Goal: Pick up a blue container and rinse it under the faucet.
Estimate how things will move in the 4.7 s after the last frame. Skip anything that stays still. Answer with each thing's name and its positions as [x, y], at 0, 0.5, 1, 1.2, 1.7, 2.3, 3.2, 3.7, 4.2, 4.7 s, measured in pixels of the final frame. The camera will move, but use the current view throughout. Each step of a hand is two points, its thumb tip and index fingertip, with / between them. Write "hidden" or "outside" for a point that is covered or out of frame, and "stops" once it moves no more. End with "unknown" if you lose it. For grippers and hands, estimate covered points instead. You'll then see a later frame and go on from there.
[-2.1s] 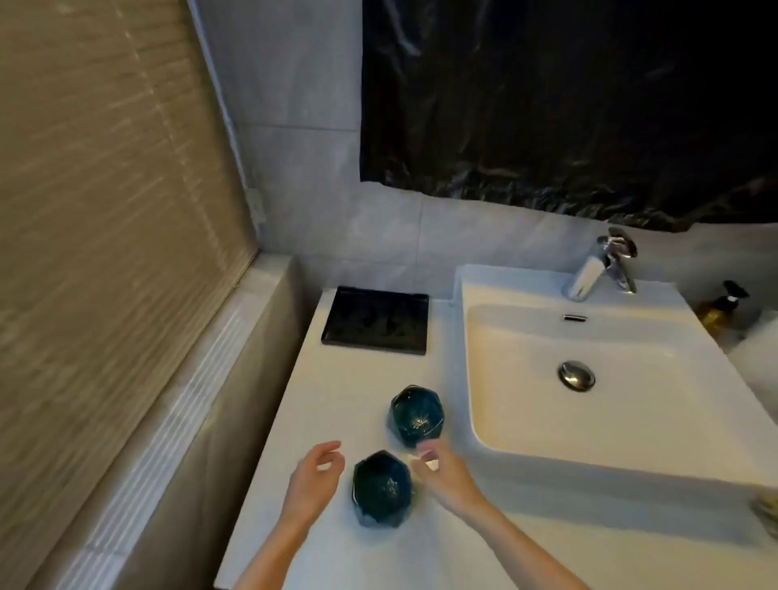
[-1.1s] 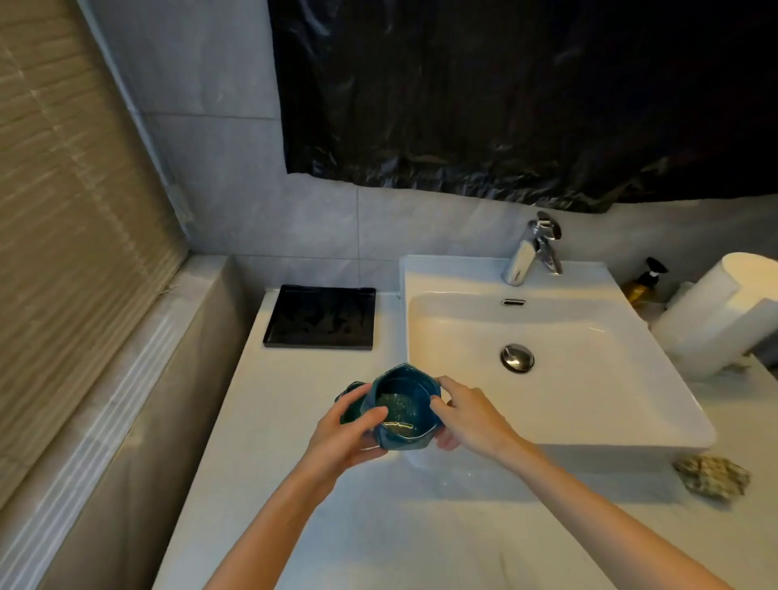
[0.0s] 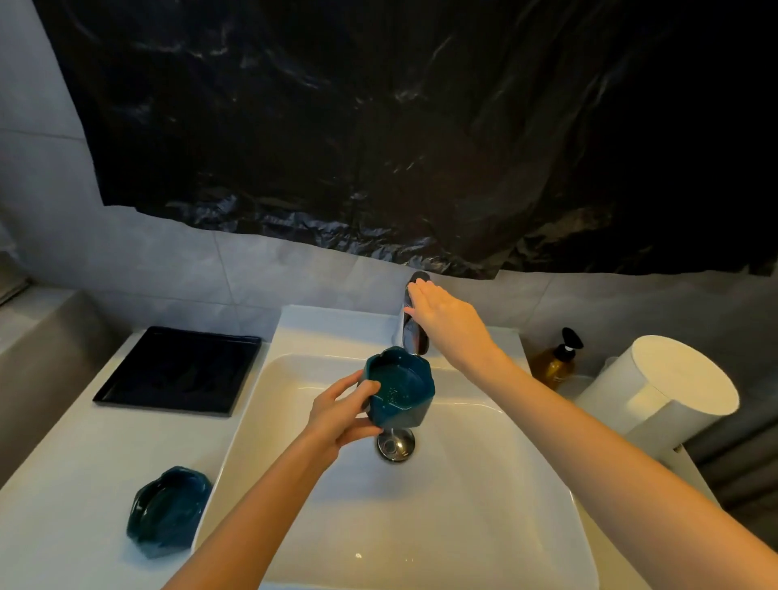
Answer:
teal faceted ceramic container: [399, 388] [404, 385] [403, 394] [413, 405] [403, 398] [404, 393] [404, 399] [393, 402] [400, 397] [396, 393]
left hand: [378, 386]/[371, 373] [384, 379]/[378, 365] [383, 387]/[388, 381] [395, 396]/[398, 398] [390, 407]/[386, 365] [397, 414]/[396, 367] [389, 379]/[395, 374] [384, 379]/[389, 376] [385, 371]/[389, 355] [386, 372]/[388, 354]
right hand: [408, 309]/[408, 274] [410, 296]/[411, 274] [427, 366]/[416, 367] [437, 384]/[425, 382] [425, 398]/[423, 365] [420, 387]/[421, 364] [406, 422]/[393, 381] [385, 427]/[375, 402] [393, 421]/[381, 404] [411, 419]/[404, 410]

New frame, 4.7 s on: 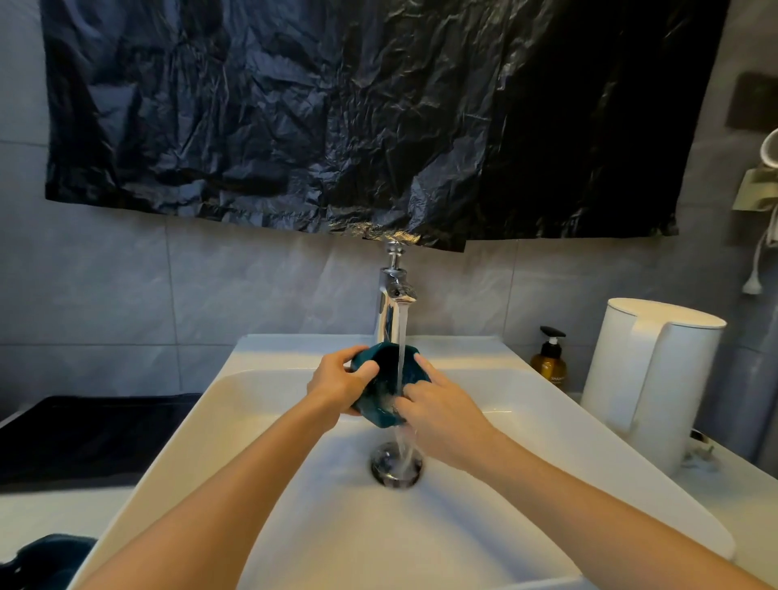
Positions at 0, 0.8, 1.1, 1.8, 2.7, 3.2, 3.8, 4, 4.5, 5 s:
teal faceted ceramic container: [388, 383] [384, 366] [378, 373] [382, 379] [392, 384] [383, 384] [379, 380] [382, 382] [381, 377] [375, 387]
left hand: [371, 361]/[371, 348] [365, 343]/[368, 327] [361, 347]/[369, 336] [367, 349]/[376, 339] [387, 344]/[392, 354] [375, 340]/[379, 344] [377, 335]/[373, 334] [386, 343]/[374, 335] [360, 345]/[364, 331] [365, 355]/[368, 351]
right hand: [411, 419]/[400, 411] [392, 410]/[405, 402] [407, 417]/[404, 403] [395, 436]/[402, 410] [379, 426]/[379, 377] [382, 419]/[364, 404] [395, 427]/[391, 412] [384, 421]/[389, 405] [382, 414]/[362, 398] [385, 426]/[377, 420]

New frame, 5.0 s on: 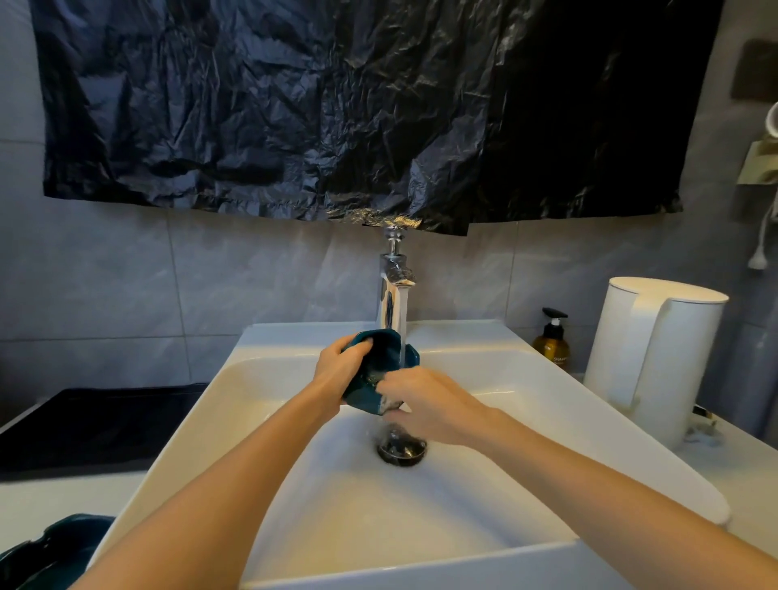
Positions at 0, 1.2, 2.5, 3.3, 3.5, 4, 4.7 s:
teal faceted ceramic container: [378, 370] [386, 368] [384, 370] [388, 363] [384, 364] [385, 360] [414, 374]
left hand: [368, 339]/[370, 336] [378, 337]/[386, 333] [375, 330]/[376, 330] [376, 327]/[381, 321] [368, 329]/[375, 324] [379, 325]/[385, 337] [403, 325]/[416, 325]
right hand: [389, 407]/[381, 401] [375, 403]/[370, 397] [394, 402]/[395, 387] [393, 399]/[405, 388] [380, 395]/[375, 386] [381, 383]/[388, 378] [397, 353]/[395, 358]

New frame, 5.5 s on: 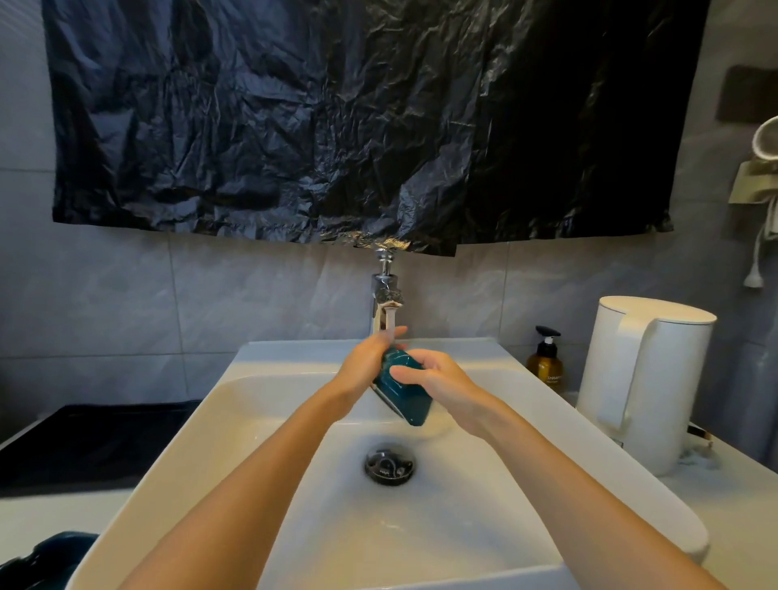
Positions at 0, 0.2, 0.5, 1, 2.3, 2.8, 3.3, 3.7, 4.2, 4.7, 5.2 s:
teal faceted ceramic container: [404, 386] [406, 375] [398, 380] [408, 380] [406, 374] [400, 382] [417, 383] [410, 382] [401, 376] [384, 381] [402, 376]
left hand: [390, 331]/[409, 331] [393, 336]/[401, 349] [390, 342]/[405, 364] [410, 337]/[403, 338] [396, 342]/[422, 364] [398, 339]/[384, 339] [408, 343]/[417, 331] [396, 336]/[411, 328] [384, 333]/[397, 335] [373, 337]/[383, 357] [403, 326]/[412, 342]
right hand: [389, 369]/[384, 370] [396, 360]/[390, 362] [390, 366]/[381, 364] [425, 326]/[413, 362] [419, 320]/[411, 354] [405, 330]/[403, 352] [438, 337]/[421, 357] [425, 334]/[410, 358] [418, 330]/[410, 350] [393, 327]/[383, 366] [427, 328]/[410, 355]

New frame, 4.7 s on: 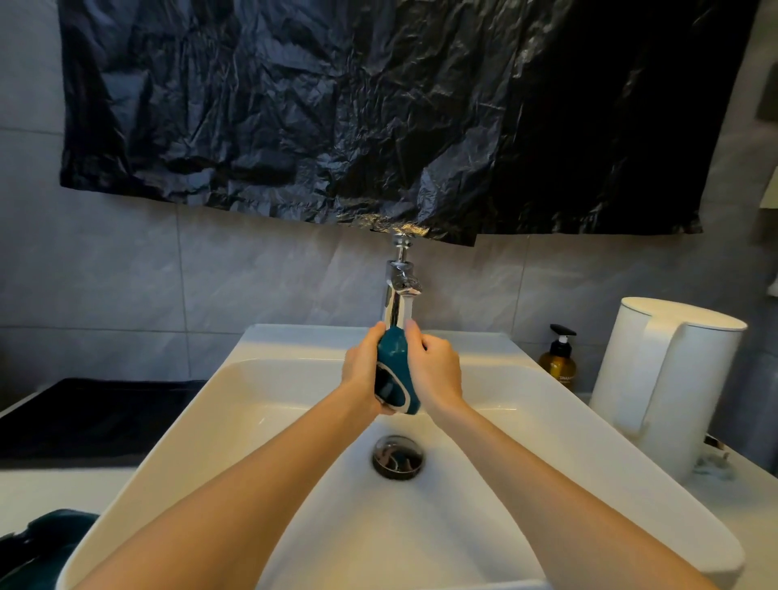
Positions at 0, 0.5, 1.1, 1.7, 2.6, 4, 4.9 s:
teal faceted ceramic container: [396, 371] [415, 368] [420, 366] [396, 361] [419, 367] [423, 365] [416, 363]
left hand: [387, 325]/[395, 346] [420, 315]/[427, 333] [410, 325]/[421, 316] [390, 321]/[404, 345] [409, 314]/[423, 322] [430, 320]/[424, 320] [403, 326]/[412, 340]
right hand: [409, 316]/[396, 356] [443, 319]/[425, 346] [444, 316]/[433, 342] [415, 309]/[400, 349] [437, 324]/[428, 342] [450, 324]/[435, 345] [432, 323]/[424, 337]

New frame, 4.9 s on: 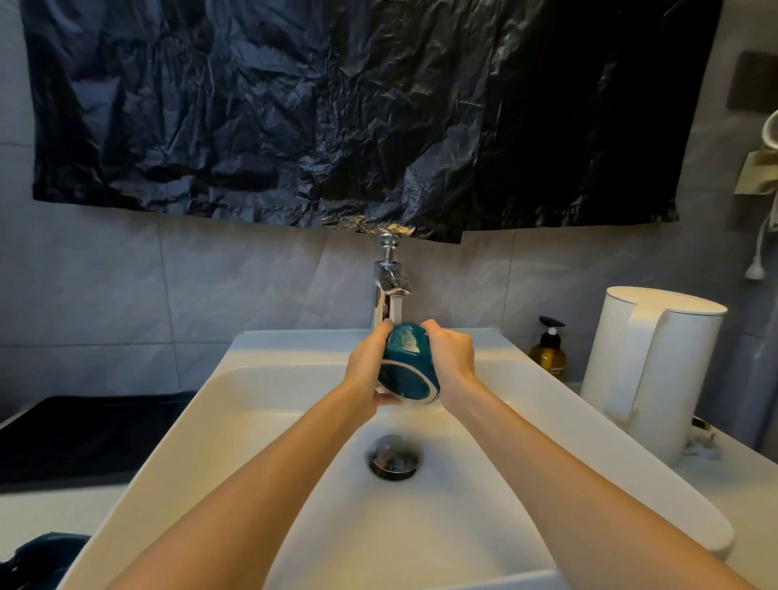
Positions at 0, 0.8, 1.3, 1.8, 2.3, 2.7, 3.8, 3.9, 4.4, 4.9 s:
teal faceted ceramic container: [408, 362] [408, 359] [420, 359] [407, 360] [392, 357] [412, 361] [381, 360] [383, 362] [388, 368] [383, 369]
left hand: [393, 327]/[403, 340] [422, 323]/[399, 313] [406, 317]/[421, 304] [378, 324]/[397, 336] [391, 312]/[381, 328] [405, 313]/[408, 327] [370, 311]/[382, 340] [373, 312]/[385, 343] [371, 320]/[383, 343] [367, 328]/[378, 349]
right hand: [422, 322]/[415, 337] [438, 322]/[420, 339] [438, 316]/[424, 344] [427, 316]/[418, 332] [413, 303]/[400, 343] [432, 315]/[422, 338] [375, 321]/[377, 330] [380, 325]/[376, 336] [395, 316]/[386, 333] [402, 329]/[386, 340]

